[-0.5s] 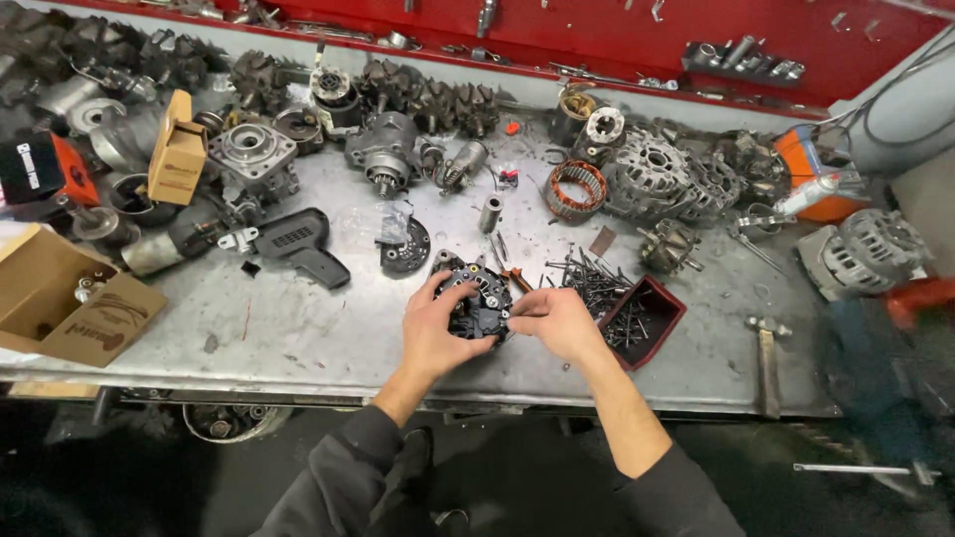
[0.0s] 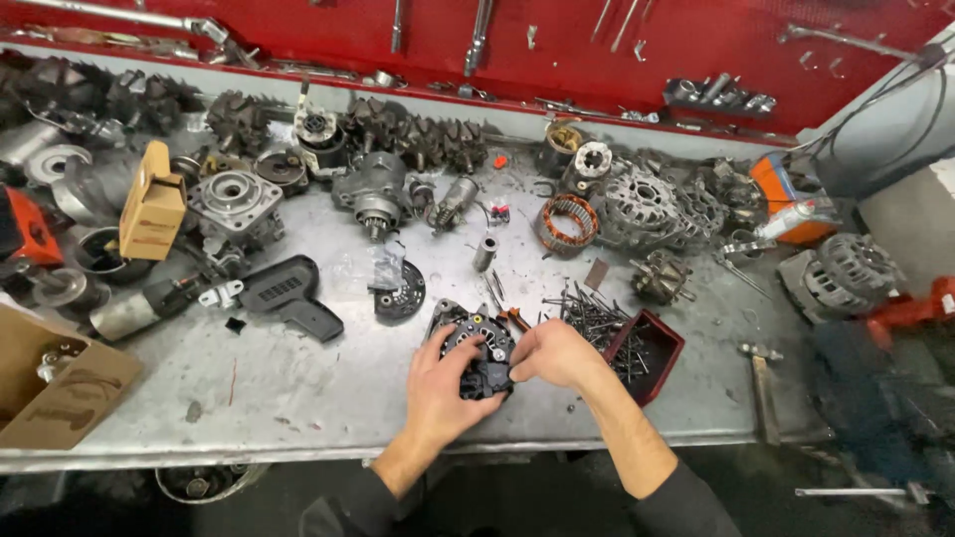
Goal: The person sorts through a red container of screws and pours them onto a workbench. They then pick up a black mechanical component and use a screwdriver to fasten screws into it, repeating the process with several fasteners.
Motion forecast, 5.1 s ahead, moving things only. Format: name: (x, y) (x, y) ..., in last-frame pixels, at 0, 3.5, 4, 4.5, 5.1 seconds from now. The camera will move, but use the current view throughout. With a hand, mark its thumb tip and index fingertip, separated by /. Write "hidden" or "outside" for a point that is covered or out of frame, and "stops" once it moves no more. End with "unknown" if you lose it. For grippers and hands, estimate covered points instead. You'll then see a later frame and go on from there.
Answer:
brown-handled screwdriver: hidden outside outside (375, 40) (523, 337)
left hand: (497, 392)/(479, 346) outside outside (384, 46)/(398, 37) (519, 379)/(522, 337)

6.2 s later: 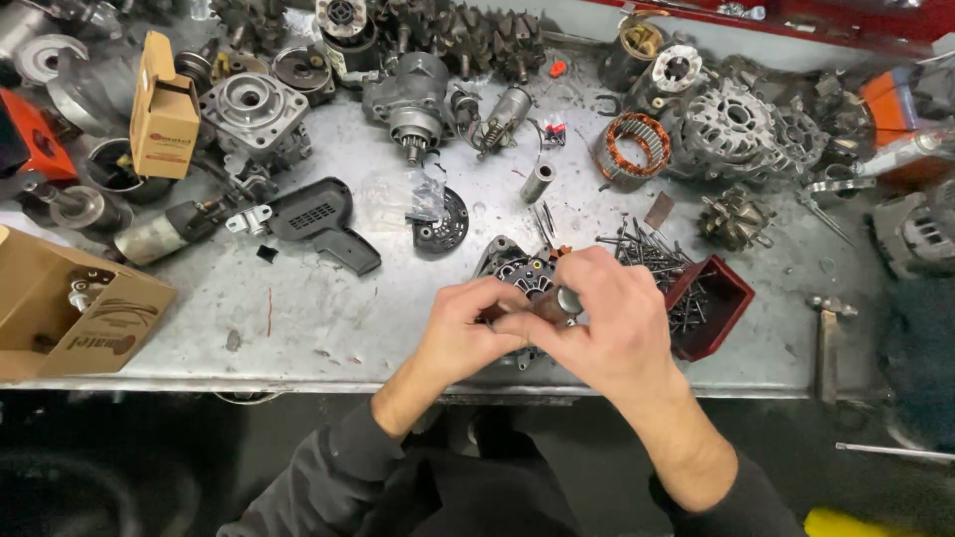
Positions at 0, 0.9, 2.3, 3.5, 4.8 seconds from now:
brown-handled screwdriver: (543, 309) (520, 320) (575, 349) (561, 342) (573, 349)
alternator with black regulator: (518, 291) (514, 312) (540, 297) stops
left hand: (531, 331)/(523, 297) (507, 371)/(525, 287) (564, 368)/(575, 342) (567, 380)/(573, 348) (566, 372)/(571, 333)
right hand: (523, 321)/(555, 270) (564, 372)/(534, 339) (592, 383)/(611, 339) (578, 377)/(614, 344) (592, 382)/(622, 338)

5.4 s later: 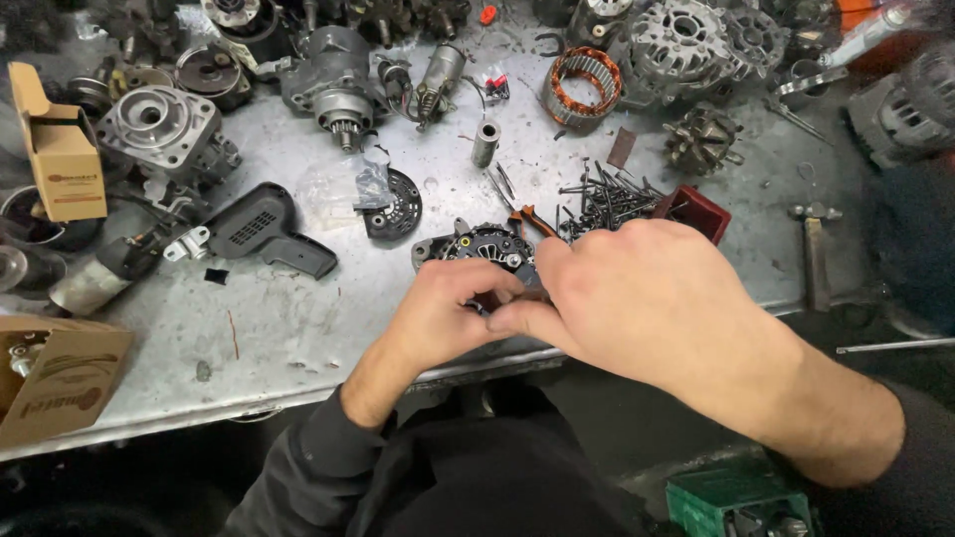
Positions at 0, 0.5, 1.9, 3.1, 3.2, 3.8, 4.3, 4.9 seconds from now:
brown-handled screwdriver: (510, 300) (544, 265) (560, 234) (548, 245) (555, 241) (538, 247) (550, 256) (549, 264)
left hand: (517, 329)/(517, 293) (545, 297)/(543, 264) (576, 268)/(548, 241) (564, 273)/(581, 227) (559, 276)/(587, 226) (571, 270)/(551, 235) (582, 282)/(595, 235) (569, 286)/(570, 260)
right hand: (522, 332)/(558, 288) (544, 299)/(569, 246) (572, 261)/(616, 227) (588, 284)/(590, 231) (589, 284)/(562, 224) (568, 268)/(599, 225) (581, 267)/(596, 243) (568, 286)/(594, 256)

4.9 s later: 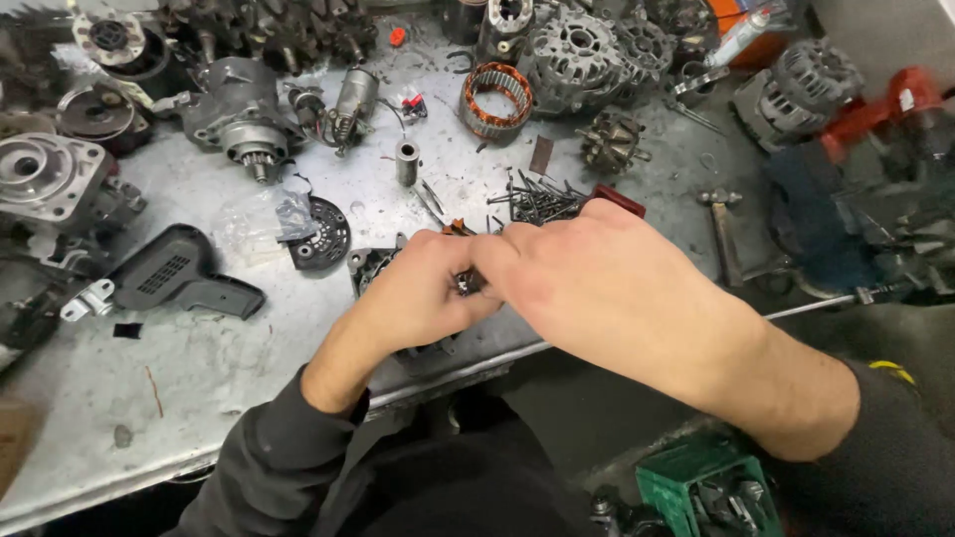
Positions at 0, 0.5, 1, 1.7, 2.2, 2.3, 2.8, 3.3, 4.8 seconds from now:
brown-handled screwdriver: (475, 279) (462, 277) (487, 268) (482, 282) (650, 243) (664, 237) (671, 246) (685, 221) (682, 232)
left hand: (500, 298)/(499, 272) (492, 301)/(491, 266) (496, 298)/(499, 268) (497, 318)/(511, 278) (497, 309)/(486, 275) (544, 339)/(537, 322) (584, 271)/(578, 248) (585, 267)/(584, 251) (614, 317)/(597, 294)
right hand: (489, 300)/(513, 268) (490, 311)/(502, 259) (498, 294)/(524, 256) (489, 309)/(514, 270) (655, 243)/(666, 232) (678, 230)/(690, 223) (676, 247)/(686, 238) (687, 227)/(699, 218) (695, 228)/(708, 222)

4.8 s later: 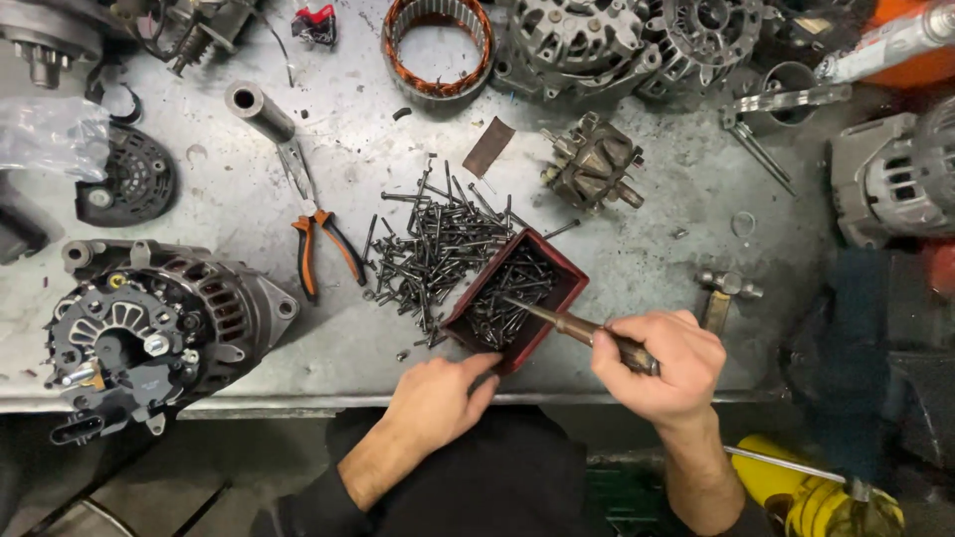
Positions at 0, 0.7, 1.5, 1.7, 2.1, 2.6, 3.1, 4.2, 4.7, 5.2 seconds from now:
brown-handled screwdriver: (582, 330) (577, 324) (563, 332) (556, 318) (568, 308) (566, 332) (592, 325) (576, 330) (573, 327) (589, 333)
left hand: (489, 382)/(486, 344) (505, 386)/(491, 320) (469, 370)/(463, 358) (480, 374)/(470, 367) (478, 332)/(467, 318) (476, 328)/(462, 326) (499, 330)/(492, 315) (530, 337)/(499, 302) (524, 346)/(502, 284) (508, 343)/(495, 327)
right hand: (604, 330)/(619, 331) (587, 320)/(602, 322) (568, 330)/(582, 336) (569, 319)/(583, 322) (581, 314)/(588, 311) (576, 335)/(583, 330) (598, 330)/(606, 328) (595, 340)/(603, 341) stops

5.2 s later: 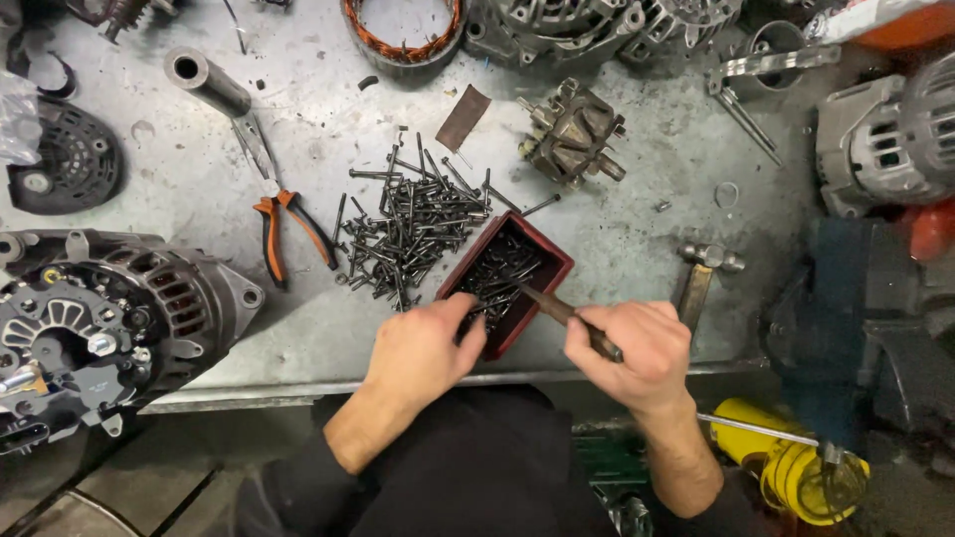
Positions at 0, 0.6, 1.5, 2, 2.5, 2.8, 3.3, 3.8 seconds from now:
brown-handled screwdriver: (564, 313) (576, 298) (602, 328) (595, 323) (584, 321) (585, 329) (638, 322) (558, 280)
left hand: (482, 323)/(469, 308) (475, 318)/(476, 301) (493, 268)/(491, 268) (463, 304)/(456, 296) (491, 274)/(488, 268) (495, 268)/(491, 270) (464, 299)/(456, 295) (374, 344)/(368, 328)
right hand: (571, 319)/(582, 318) (586, 305)/(593, 304) (620, 333)/(628, 330) (610, 323)/(621, 320) (600, 325)/(611, 321) (602, 334)/(613, 329) (695, 331)/(688, 328) (526, 349)/(523, 297)

